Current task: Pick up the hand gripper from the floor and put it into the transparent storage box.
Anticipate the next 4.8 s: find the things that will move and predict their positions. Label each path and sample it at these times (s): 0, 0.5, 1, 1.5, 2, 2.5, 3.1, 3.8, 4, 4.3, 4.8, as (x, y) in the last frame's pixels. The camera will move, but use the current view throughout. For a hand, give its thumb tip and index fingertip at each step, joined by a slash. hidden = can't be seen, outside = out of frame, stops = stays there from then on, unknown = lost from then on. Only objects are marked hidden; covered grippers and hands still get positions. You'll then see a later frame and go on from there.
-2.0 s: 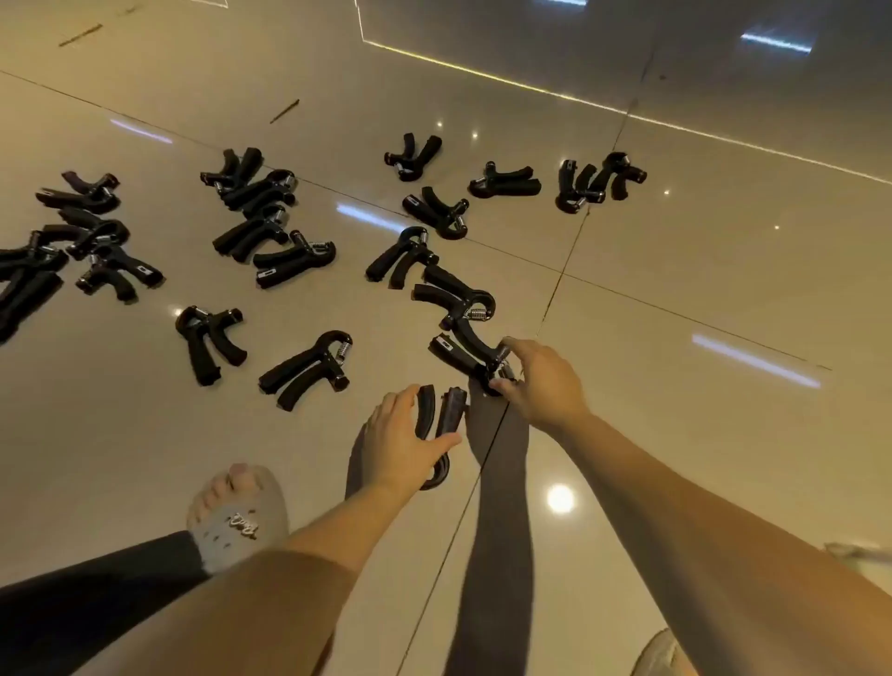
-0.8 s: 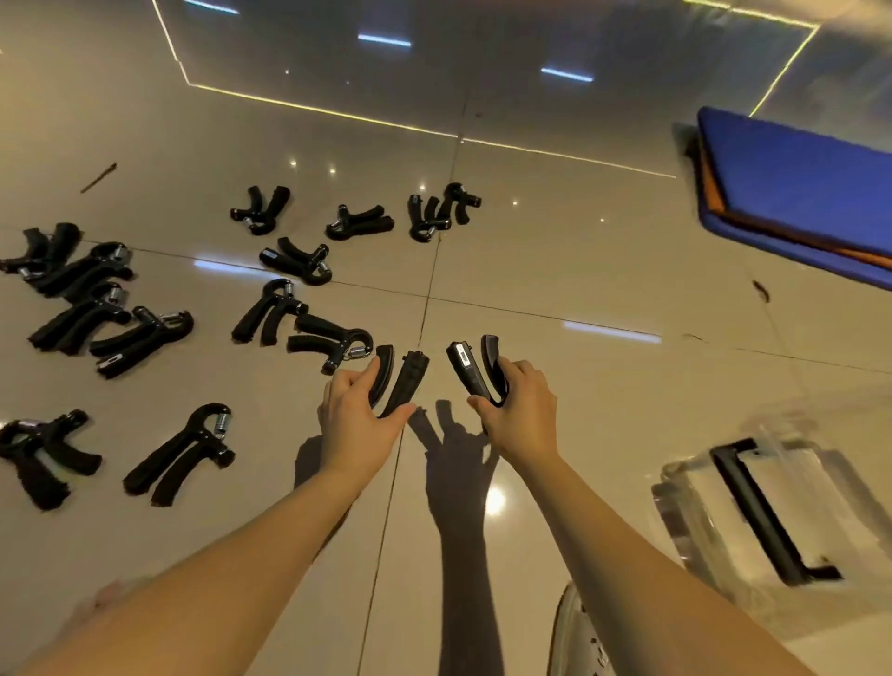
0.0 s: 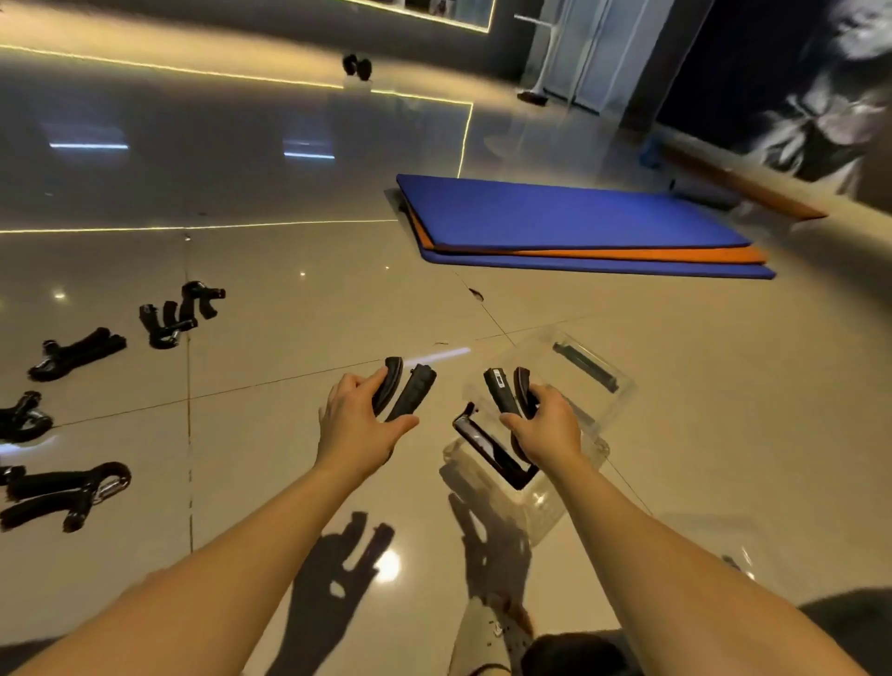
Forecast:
black hand gripper: (514, 399) (492, 387) (507, 419) (514, 436) (453, 425) (400, 460) (389, 480) (397, 479) stops
black hand gripper: (399, 394) (435, 380) (460, 364) (482, 376) (419, 379) (337, 406) (328, 401) (392, 308) (400, 296) (411, 318) (399, 307)
left hand: (416, 412)/(384, 364) (451, 384)/(420, 355) (477, 371)/(451, 346) (498, 394)/(473, 355) (435, 389)/(414, 360) (362, 409)/(331, 384) (351, 405)/(318, 377) (416, 327)/(387, 280) (426, 317)/(397, 263) (372, 298)/(367, 297) (358, 314)/(349, 298)
right hand: (499, 415)/(520, 400) (480, 400)/(498, 384) (498, 431)/(506, 415) (502, 452)/(513, 426) (443, 443)/(450, 412) (397, 481)/(392, 450) (394, 493)/(384, 461) (418, 276)/(416, 287) (429, 272)/(427, 275) (448, 286)/(442, 287) (447, 310)/(440, 305)

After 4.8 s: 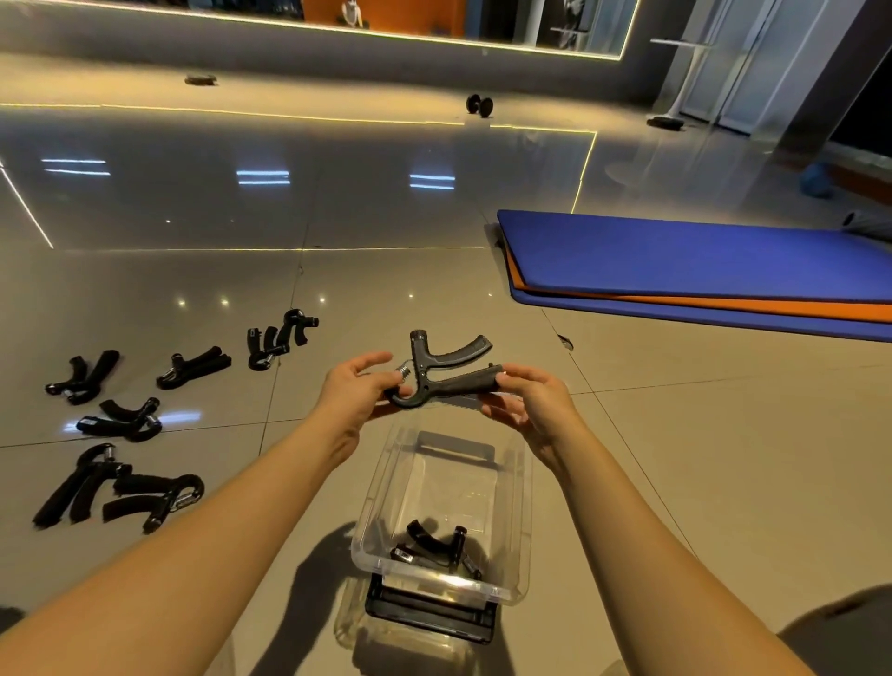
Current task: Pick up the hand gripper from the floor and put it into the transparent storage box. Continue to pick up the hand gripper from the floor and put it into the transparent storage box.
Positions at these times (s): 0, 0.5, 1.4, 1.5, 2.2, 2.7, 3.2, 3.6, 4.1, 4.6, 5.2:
black hand gripper: (440, 376) (427, 423) (450, 399) (442, 410) (449, 470) (444, 498) (444, 503) (451, 509) stops
left hand: (399, 378)/(395, 358) (441, 361)/(444, 328) (432, 426)/(432, 379) (433, 432)/(436, 386) (397, 465)/(388, 428) (393, 462)/(389, 426) (396, 463)/(390, 427) (375, 456)/(367, 421) (105, 400)/(109, 380) (39, 470)/(14, 459) (105, 481)/(71, 476)
right hand: (499, 381)/(494, 374) (451, 385)/(448, 389) (450, 407)/(466, 348) (443, 424)/(449, 379) (445, 480)/(458, 451) (445, 510)/(454, 496) (447, 518)/(462, 485) (447, 468)/(475, 436) (223, 396)/(256, 371) (117, 486)/(145, 454) (132, 504)/(145, 479)

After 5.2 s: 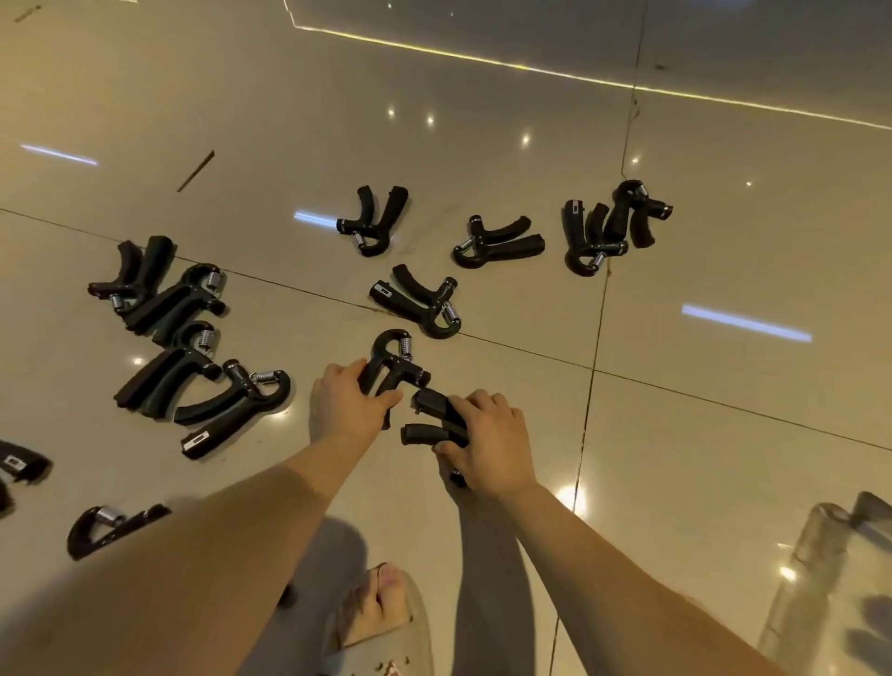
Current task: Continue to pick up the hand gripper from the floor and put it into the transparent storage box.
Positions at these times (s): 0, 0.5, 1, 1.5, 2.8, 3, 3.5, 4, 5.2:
black hand gripper: (443, 425) (551, 425) outside hidden outside outside outside outside outside
black hand gripper: (390, 367) (435, 332) outside hidden outside outside outside outside outside
left hand: (405, 390)/(367, 363) (447, 368)/(422, 317) outside unknown
right hand: (437, 439)/(448, 404) (535, 438)/(554, 398) outside unknown

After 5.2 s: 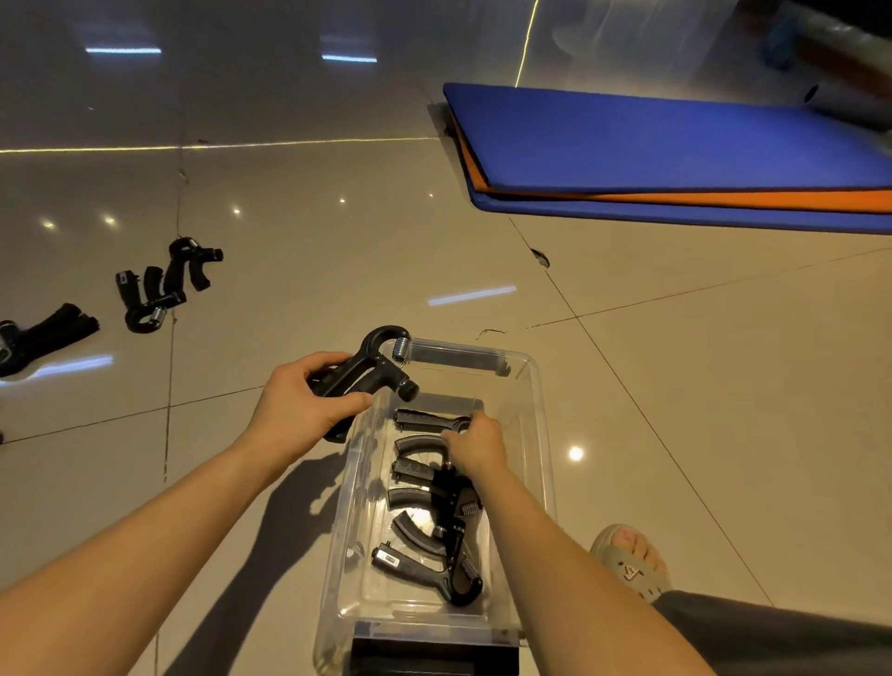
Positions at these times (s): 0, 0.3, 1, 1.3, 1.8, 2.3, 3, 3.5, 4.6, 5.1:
black hand gripper: (436, 433) (425, 457) (425, 457) (425, 457) (425, 457) hidden hidden hidden hidden hidden
black hand gripper: (367, 374) (387, 377) (402, 398) (408, 401) (434, 417) (429, 431) (433, 429) (431, 428) hidden hidden
left hand: (369, 397)/(356, 354) (383, 402)/(387, 355) (406, 430)/(415, 361) (416, 426)/(421, 349) (387, 431)/(372, 367) (384, 434)/(372, 368) (383, 435)/(370, 369) (379, 431)/(368, 365) outside (128, 294)/(108, 266)
right hand: (447, 428)/(465, 418) (422, 351)/(441, 302) (406, 423)/(412, 364) (412, 425)/(412, 364) (436, 435)/(450, 398) (435, 442)/(443, 409) (444, 440)/(467, 415) (438, 422)/(471, 395) (103, 261)/(143, 238) (177, 267)/(184, 245)

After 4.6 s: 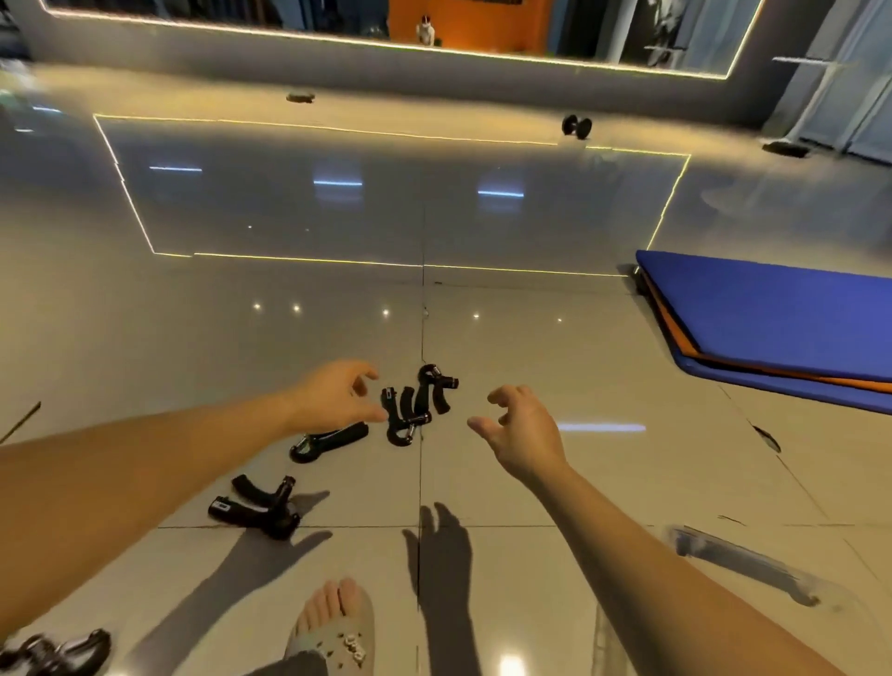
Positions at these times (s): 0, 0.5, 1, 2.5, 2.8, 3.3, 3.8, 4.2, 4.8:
black hand gripper: (433, 387) (433, 387) (431, 386) (505, 414) (573, 422) (709, 535) outside outside outside
black hand gripper: (403, 417) (403, 417) (406, 406) (446, 397) (497, 396) (619, 509) (705, 616) (687, 638) (682, 636)
left hand: (385, 413)/(380, 375) (409, 414)/(392, 385) (421, 420)/(404, 381) (463, 425)/(441, 379) (515, 436)/(491, 371) (639, 579)/(613, 460) outside/(683, 546) outside/(678, 577) outside/(668, 578)
right hand: (468, 413)/(487, 394) (451, 398)/(454, 379) (437, 394)/(433, 379) (500, 421)/(511, 404) (566, 433)/(581, 409) (701, 553)/(715, 506) outside/(786, 644) outside/(717, 663) outside

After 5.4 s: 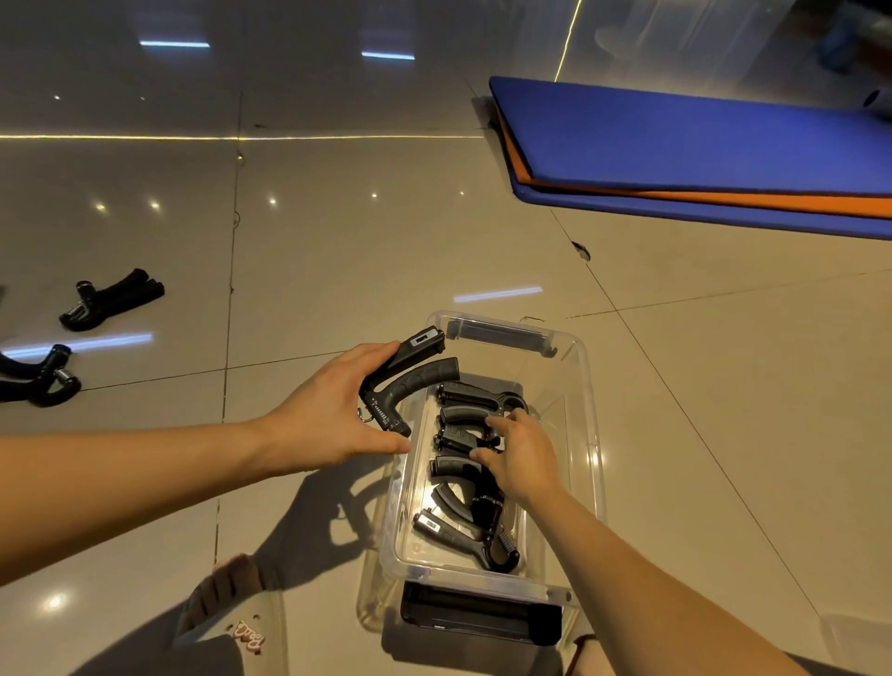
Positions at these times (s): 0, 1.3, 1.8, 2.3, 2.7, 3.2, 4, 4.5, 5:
black hand gripper: (403, 381) (453, 336) (450, 326) (465, 313) (476, 373) (479, 443) (470, 495) (465, 518) (464, 526)
left hand: (417, 443)/(402, 339) (395, 345)/(382, 287) (449, 371)/(407, 263) (443, 376)/(429, 297) (433, 406)/(451, 334) (445, 463)/(478, 407) (427, 493)/(436, 365) stops
right hand: (469, 446)/(486, 414) (488, 367)/(484, 361) (437, 374)/(451, 360) (462, 325)/(462, 331) (530, 358)/(521, 357) (496, 485)/(507, 383) (471, 534)/(496, 468) (466, 552)/(492, 490) (486, 529)/(495, 495)

